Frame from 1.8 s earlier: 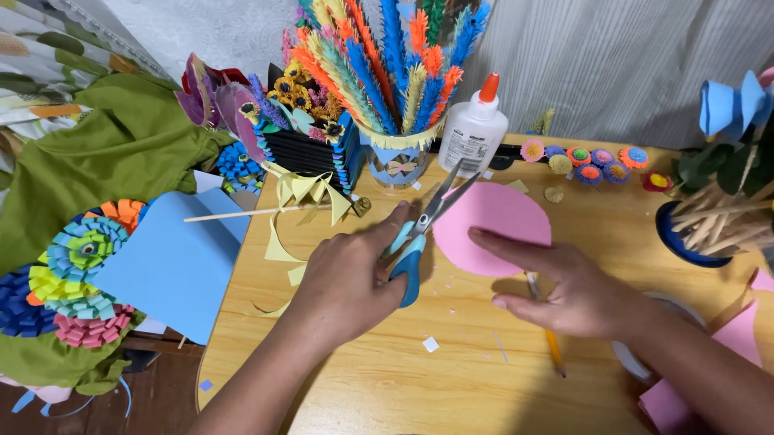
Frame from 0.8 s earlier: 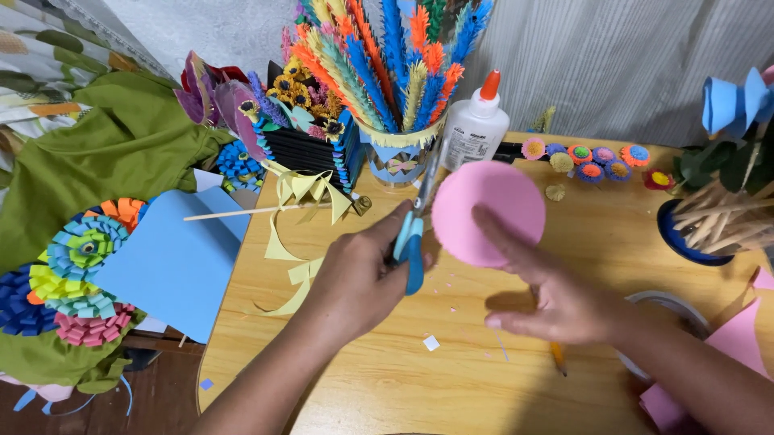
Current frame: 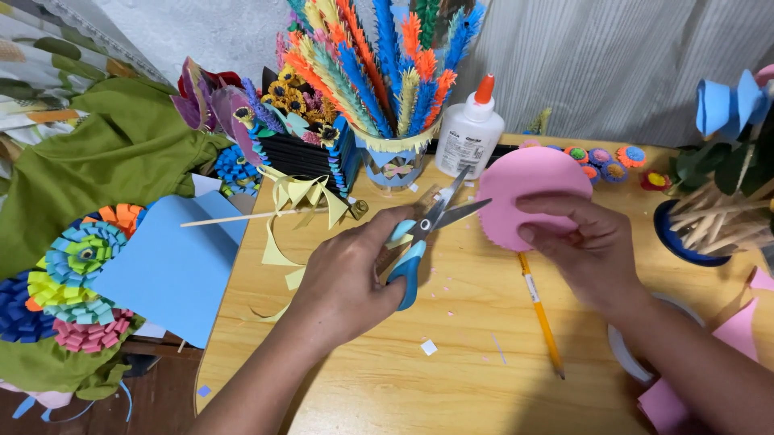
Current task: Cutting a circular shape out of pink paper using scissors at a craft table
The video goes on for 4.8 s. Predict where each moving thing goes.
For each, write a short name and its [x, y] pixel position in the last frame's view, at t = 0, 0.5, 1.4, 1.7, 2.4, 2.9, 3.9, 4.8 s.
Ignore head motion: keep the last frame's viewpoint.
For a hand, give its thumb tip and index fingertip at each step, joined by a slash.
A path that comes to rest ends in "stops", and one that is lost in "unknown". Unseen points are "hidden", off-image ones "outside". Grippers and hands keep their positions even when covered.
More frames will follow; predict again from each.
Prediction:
blue-handled scissors: [424, 226] [433, 226] [433, 241] [430, 237] [430, 242] [432, 245] [429, 248] [423, 217]
pink paper circle: [532, 197] [533, 199] [528, 204] [520, 217] [516, 224] [516, 225] [513, 229] [478, 232]
left hand: [400, 275]/[419, 214] [410, 273]/[421, 212] [420, 289]/[420, 229] [406, 283]/[420, 223] [397, 289]/[418, 228] [397, 293]/[420, 231] [396, 291]/[420, 237] [417, 269]/[414, 210]
right hand: [523, 234]/[525, 206] [524, 233]/[526, 207] [521, 239]/[524, 201] [520, 250]/[512, 219] [521, 253]/[509, 227] [523, 253]/[510, 227] [521, 256]/[508, 235] [483, 332]/[467, 230]

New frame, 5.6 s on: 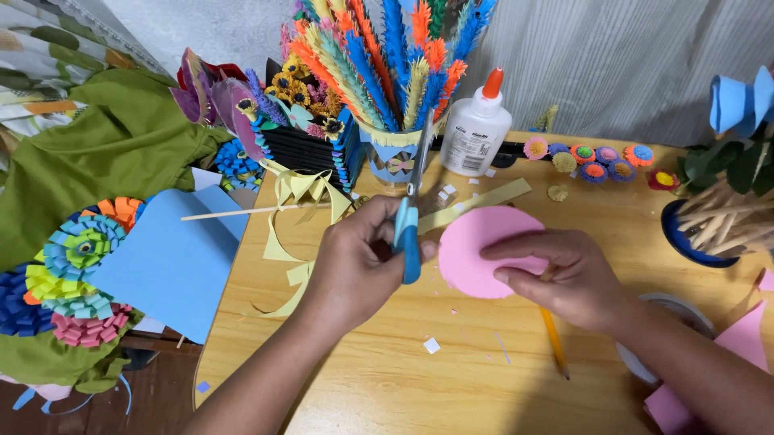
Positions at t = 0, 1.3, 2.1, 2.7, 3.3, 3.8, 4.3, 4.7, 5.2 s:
blue-handled scissors: [410, 199] [445, 245] [449, 245] [441, 236] [428, 218] [428, 226] [436, 244] stops
pink paper circle: [492, 251] [532, 199] [527, 205] [523, 211] [484, 223] [521, 207] [517, 218] stops
left hand: [427, 245]/[419, 223] [420, 293]/[443, 256] [423, 296]/[444, 255] [415, 288]/[432, 249] [409, 268]/[416, 215] [407, 279]/[416, 220] [408, 295]/[421, 229] [409, 295]/[422, 231] [417, 292]/[435, 235]
right hand: [501, 277]/[492, 258] [532, 228]/[546, 198] [529, 232]/[541, 205] [532, 235]/[535, 212] [497, 284]/[485, 242] [528, 235]/[526, 213] [525, 244]/[518, 223] [527, 246]/[518, 226] [534, 245]/[518, 228]

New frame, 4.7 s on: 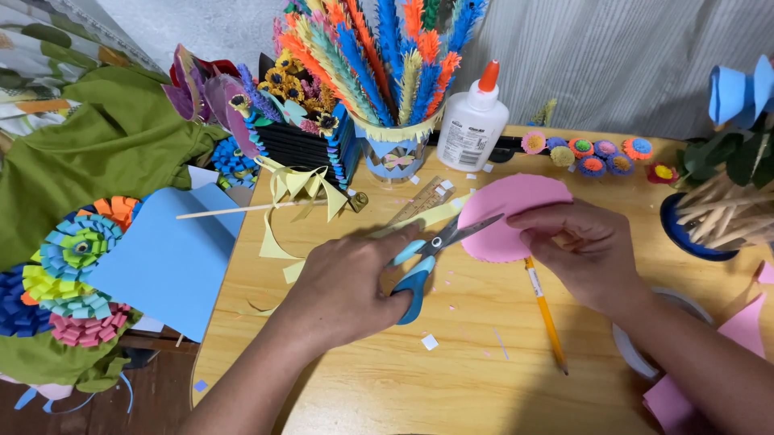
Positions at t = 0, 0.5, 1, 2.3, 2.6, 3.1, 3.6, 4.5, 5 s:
blue-handled scissors: [435, 243] [437, 244] [438, 247] [439, 248] [439, 250] [439, 250] [436, 240] [416, 206] [433, 241]
pink paper circle: [514, 216] [516, 218] [516, 219] [516, 219] [516, 219] [518, 219] [518, 214] [496, 219] [521, 215]
left hand: [406, 292]/[419, 227] [414, 288]/[432, 231] [416, 290]/[436, 229] [419, 288]/[439, 230] [415, 290]/[435, 228] [413, 287]/[433, 229] [402, 286]/[424, 222] [396, 262]/[413, 204] [403, 289]/[420, 216]
right hand: [526, 241]/[517, 221] [532, 240]/[517, 223] [536, 241]/[518, 224] [538, 242]/[520, 226] [538, 243]/[519, 227] [541, 243]/[522, 226] [537, 242]/[521, 223] [506, 258]/[500, 235] [522, 243]/[517, 220]

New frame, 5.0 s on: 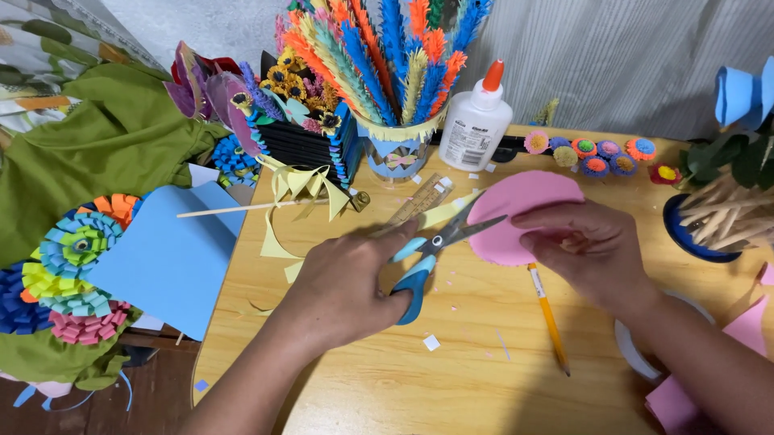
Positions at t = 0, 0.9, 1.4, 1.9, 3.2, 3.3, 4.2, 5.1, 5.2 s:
blue-handled scissors: [435, 242] [438, 248] [437, 247] [429, 213] [434, 247] [436, 247] [431, 231] [420, 222] [423, 234]
pink paper circle: [524, 216] [518, 227] [517, 227] [486, 225] [513, 228] [513, 228] [509, 220] [511, 222] [516, 220]
left hand: [405, 290]/[422, 217] [415, 289]/[434, 231] [403, 287]/[427, 229] [416, 264]/[410, 200] [406, 291]/[429, 232] [406, 291]/[429, 233] [401, 281]/[416, 217] [394, 270]/[414, 206] [394, 282]/[416, 211]
right hand: [524, 244]/[520, 221] [525, 251]/[516, 234] [526, 252]/[514, 236] [492, 336]/[469, 230] [525, 251]/[513, 233] [527, 253]/[513, 234] [520, 256]/[509, 225] [516, 252]/[513, 232] [522, 247]/[517, 227]

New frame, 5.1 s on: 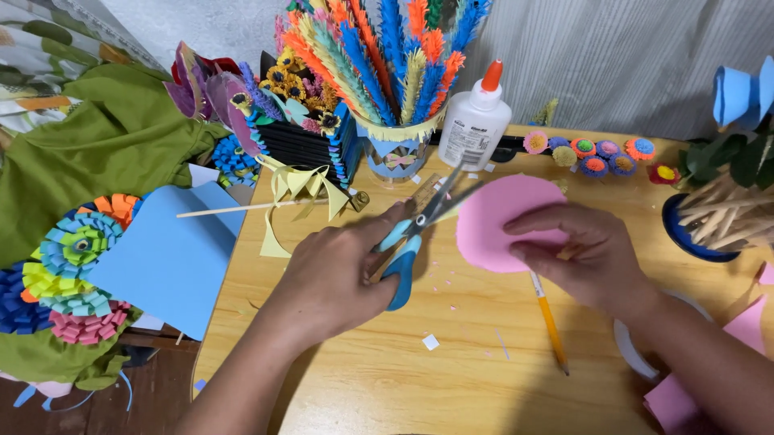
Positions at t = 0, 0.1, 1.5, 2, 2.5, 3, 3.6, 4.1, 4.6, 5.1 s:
blue-handled scissors: [420, 222] [423, 234] [432, 243] [430, 215] [419, 220] [432, 244] [433, 249] [433, 251] [434, 246] [431, 218]
pink paper circle: [510, 222] [516, 220] [512, 230] [480, 229] [512, 217] [508, 233] [509, 237] [509, 238] [512, 234] [480, 233]
left hand: [394, 270]/[414, 206] [393, 282]/[416, 211] [396, 284]/[419, 219] [414, 265]/[412, 203] [394, 272]/[414, 205] [400, 288]/[424, 223] [399, 292]/[426, 228] [402, 292]/[423, 226] [397, 285]/[421, 227] [409, 269]/[413, 203]
right hand: [515, 252]/[513, 232] [521, 247]/[516, 227] [524, 254]/[510, 240] [491, 328]/[463, 236] [516, 252]/[511, 231] [519, 259]/[506, 241] [521, 258]/[505, 246] [521, 258]/[506, 248] [522, 257]/[509, 244] [493, 327]/[464, 233]

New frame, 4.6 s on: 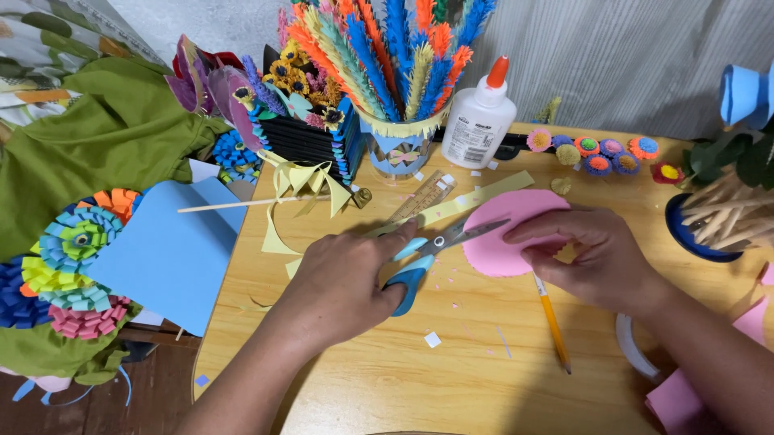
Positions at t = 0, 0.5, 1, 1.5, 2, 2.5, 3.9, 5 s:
blue-handled scissors: [438, 242] [434, 214] [429, 228] [437, 246] [438, 248] [433, 247] [442, 253] [446, 251]
pink paper circle: [515, 231] [483, 230] [517, 220] [511, 237] [513, 238] [514, 236] [494, 263] [493, 246]
left hand: [400, 281]/[425, 223] [412, 265]/[416, 199] [398, 277]/[419, 206] [403, 287]/[427, 228] [406, 288]/[425, 228] [397, 294]/[417, 205] [410, 295]/[428, 211] [416, 296]/[430, 214]
right hand: [525, 254]/[512, 240] [495, 323]/[467, 229] [522, 247]/[515, 229] [522, 259]/[508, 245] [522, 259]/[509, 246] [523, 256]/[511, 245] [516, 272]/[513, 271] [493, 249]/[466, 232]

